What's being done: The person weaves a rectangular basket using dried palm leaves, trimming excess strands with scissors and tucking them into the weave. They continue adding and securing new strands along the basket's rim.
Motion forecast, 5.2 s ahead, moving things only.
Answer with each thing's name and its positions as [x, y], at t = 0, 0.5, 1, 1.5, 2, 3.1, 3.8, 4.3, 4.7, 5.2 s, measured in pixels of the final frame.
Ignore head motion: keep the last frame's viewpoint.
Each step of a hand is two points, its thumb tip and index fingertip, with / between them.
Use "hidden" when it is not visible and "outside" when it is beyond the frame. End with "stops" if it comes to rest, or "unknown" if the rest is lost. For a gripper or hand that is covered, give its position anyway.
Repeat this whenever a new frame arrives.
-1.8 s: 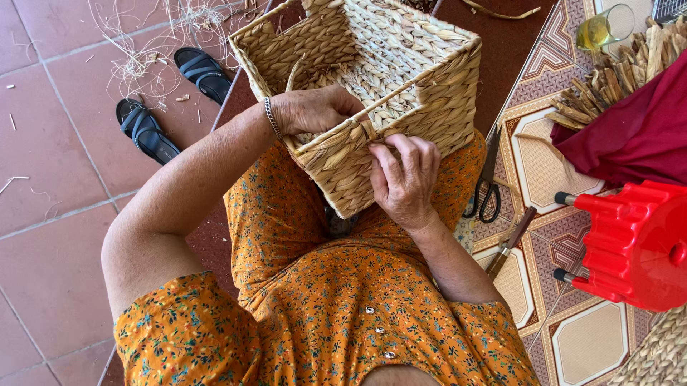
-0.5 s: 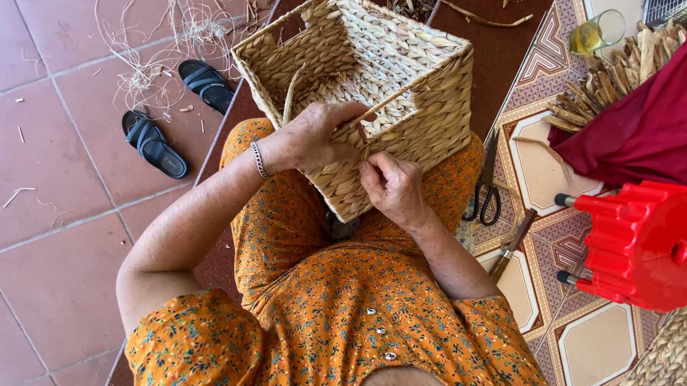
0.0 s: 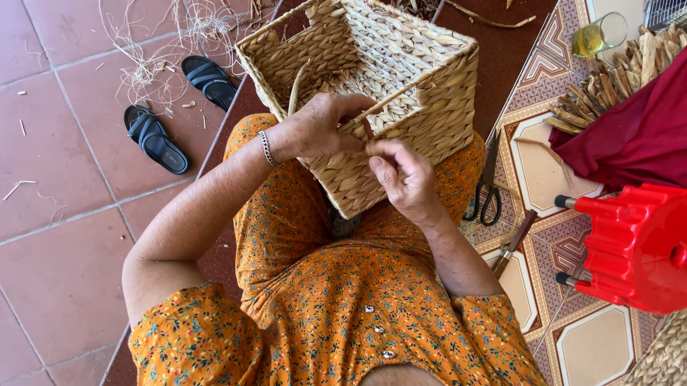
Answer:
left hand: [363, 153]/[380, 107] [372, 119]/[377, 121] [365, 120]/[369, 109] [357, 136]/[372, 135] [365, 133]/[372, 129] [363, 139]/[369, 133] [364, 142]/[373, 135] [370, 111]/[385, 102] [370, 139]/[379, 112] [367, 147]/[364, 131]
right hand: [375, 159]/[373, 154] [373, 144]/[374, 130] [377, 151]/[380, 149] [385, 152]/[377, 140] [383, 155]/[376, 141] [385, 158]/[376, 143] [373, 150]/[385, 147] [381, 150]/[389, 155] [377, 146]/[388, 149] [370, 151]/[373, 160]

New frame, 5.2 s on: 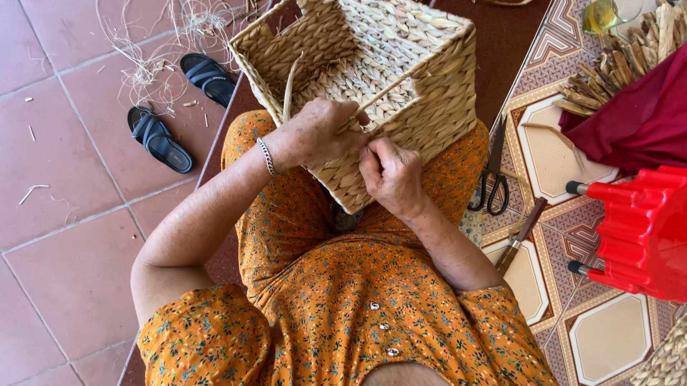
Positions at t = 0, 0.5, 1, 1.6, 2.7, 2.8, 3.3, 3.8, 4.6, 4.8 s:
rectangular woven basket: [357, 86] [355, 80] [355, 92] [317, 112] [303, 103] [285, 109] [287, 127] [295, 133] [302, 137] [305, 137]
black-handled scissors: [494, 173] [494, 173] [494, 173] [494, 173] [494, 173] [494, 173] [505, 203] [556, 192] [428, 174] [426, 174]
left hand: [362, 142]/[359, 125] [358, 153]/[334, 120] [307, 117]/[302, 86] [304, 128]/[292, 121] [344, 173]/[336, 170] [336, 180]/[327, 177] [341, 162]/[340, 155] [351, 164]/[348, 164] [360, 165]/[354, 162] [362, 166]/[355, 164]
right hand: [366, 146]/[369, 155] [398, 144]/[402, 157] [435, 129]/[452, 89] [392, 182]/[420, 137] [455, 173]/[463, 167] [494, 180]/[495, 176] [488, 217]/[512, 208] [548, 220]/[551, 196] [441, 205]/[432, 163] [445, 196]/[434, 160]

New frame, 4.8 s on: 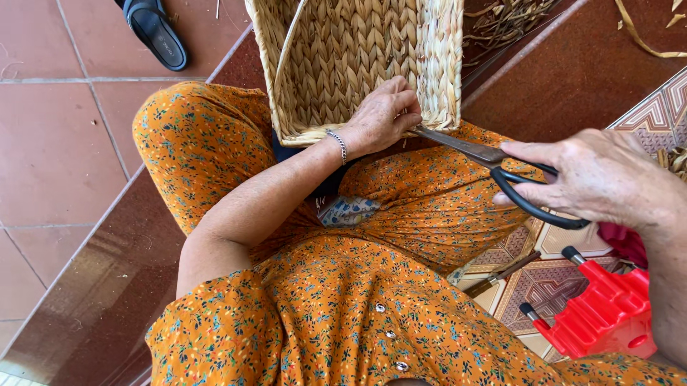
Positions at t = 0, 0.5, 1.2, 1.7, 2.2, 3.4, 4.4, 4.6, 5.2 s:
rectangular woven basket: [360, 54] [357, 51] [348, 49] [348, 49] [348, 49] [359, 1] outside outside outside
black-handled scissors: [494, 160] [479, 155] [518, 162] [493, 143] [464, 142] [417, 87] [580, 79] [686, 203] outside
long dried palm leaf strand: [290, 32] [290, 32] [290, 32] [290, 32] [290, 32] [290, 32] [290, 32] [290, 32] outside
left hand: [416, 119]/[410, 114] [417, 113]/[408, 111] [388, 141]/[395, 141] [391, 133]/[393, 136] [391, 136]/[390, 139] [314, 83]/[285, 40] [368, 90]/[373, 73] [384, 65]/[380, 52] outside
right hand: [513, 196]/[512, 148] [502, 182]/[498, 145] [540, 189]/[528, 157] [515, 163]/[506, 143] [489, 158]/[477, 138] [433, 120]/[418, 79] [560, 96]/[523, 58] [615, 194]/[611, 157] [637, 250]/[636, 236]

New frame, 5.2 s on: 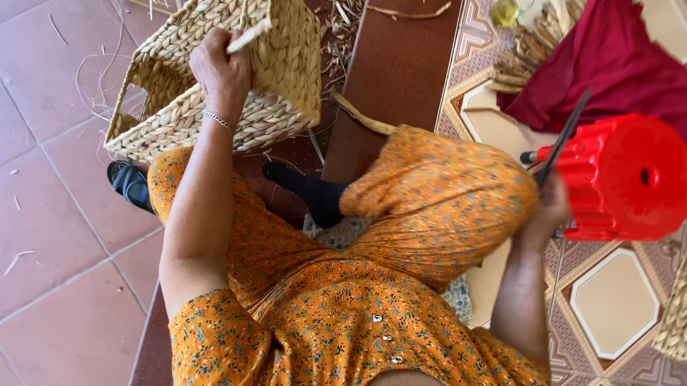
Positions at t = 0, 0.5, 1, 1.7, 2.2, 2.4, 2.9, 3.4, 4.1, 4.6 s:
rectangular woven basket: [220, 75] [327, 89] [361, 107] [389, 137] [389, 137] [389, 137] [389, 137] [389, 137] [389, 137] [385, 144]
black-handled scissors: [550, 163] [568, 196] [457, 146] [517, 149] [534, 238] [515, 273] [499, 257] [500, 265] [511, 249] [504, 254]
long dried palm leaf strand: [248, 38] [437, 123] [387, 146] [433, 181] [399, 179] [404, 180] [411, 184] [401, 164] [332, 154] [350, 160]
left hand: [237, 30]/[232, 46] [414, 120]/[410, 118] [417, 147]/[425, 167] [469, 178]/[475, 197] [435, 200]/[436, 200] [429, 192]/[424, 192] [440, 193]/[435, 193] [430, 170]/[430, 171] [354, 165]/[340, 165] [264, 138]/[248, 114]
right hand: [549, 177]/[541, 167] [550, 202]/[563, 190] [427, 158]/[456, 146] [489, 161]/[517, 146] [516, 260]/[535, 223] [516, 309]/[524, 258] [500, 289]/[504, 242] [499, 293]/[508, 248] [497, 260]/[515, 254] [501, 266]/[519, 255]

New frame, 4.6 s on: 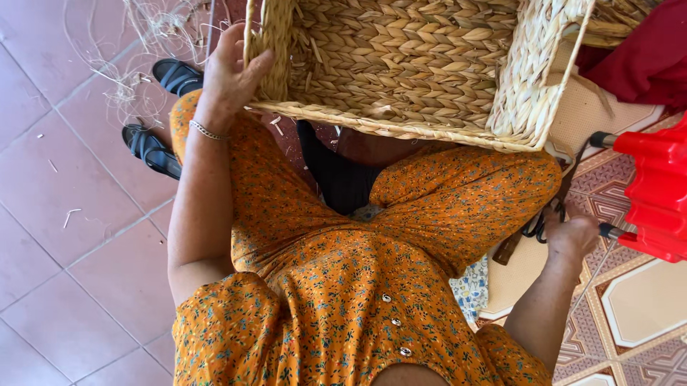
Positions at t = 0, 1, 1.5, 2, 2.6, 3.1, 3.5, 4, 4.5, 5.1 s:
rectangular woven basket: [408, 56] [385, 44] [389, 54] [409, 40] [418, 51] [426, 44] [427, 40] [415, 42] [408, 4] [412, 3]
black-handled scissors: [560, 196] [511, 219] [511, 219] [511, 219] [511, 219] [547, 197] [550, 198] [579, 132] [481, 24] [480, 28]
long dried palm leaf strand: [374, 79] [414, 93] stops
left hand: [269, 55]/[251, 25] [250, 81]/[233, 47] [266, 80]/[252, 47] [273, 75]/[258, 47] [273, 59]/[270, 35] [280, 42]/[272, 46] [283, 52]/[274, 25] [268, 76]/[261, 49] [280, 67]/[270, 44] [284, 69]/[275, 44]
right hand: [553, 210]/[580, 199] [544, 121]/[576, 90] [536, 109]/[553, 85] [533, 123]/[569, 96] [552, 141]/[563, 118] [533, 210]/[548, 203] [526, 225]/[552, 217] [565, 160]/[601, 133] [480, 57]/[487, 26] [482, 61]/[485, 33]

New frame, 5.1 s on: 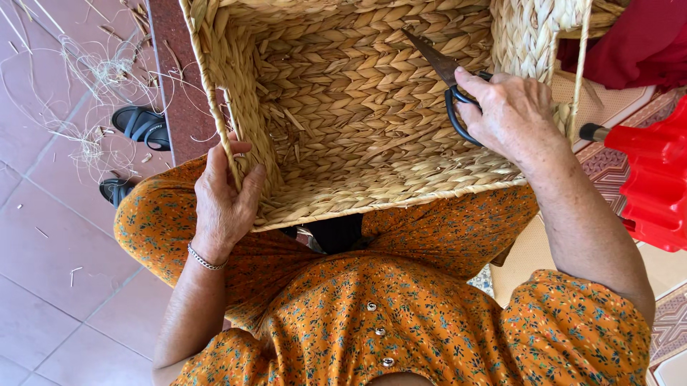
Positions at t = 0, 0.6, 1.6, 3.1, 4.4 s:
black-handled scissors: [453, 77] [450, 73] [460, 83] [503, 76] [484, 77]
right hand: [462, 105]/[459, 75] [459, 98]/[458, 74] [471, 110]/[470, 79] [492, 108]/[508, 69] [479, 109]/[492, 72]

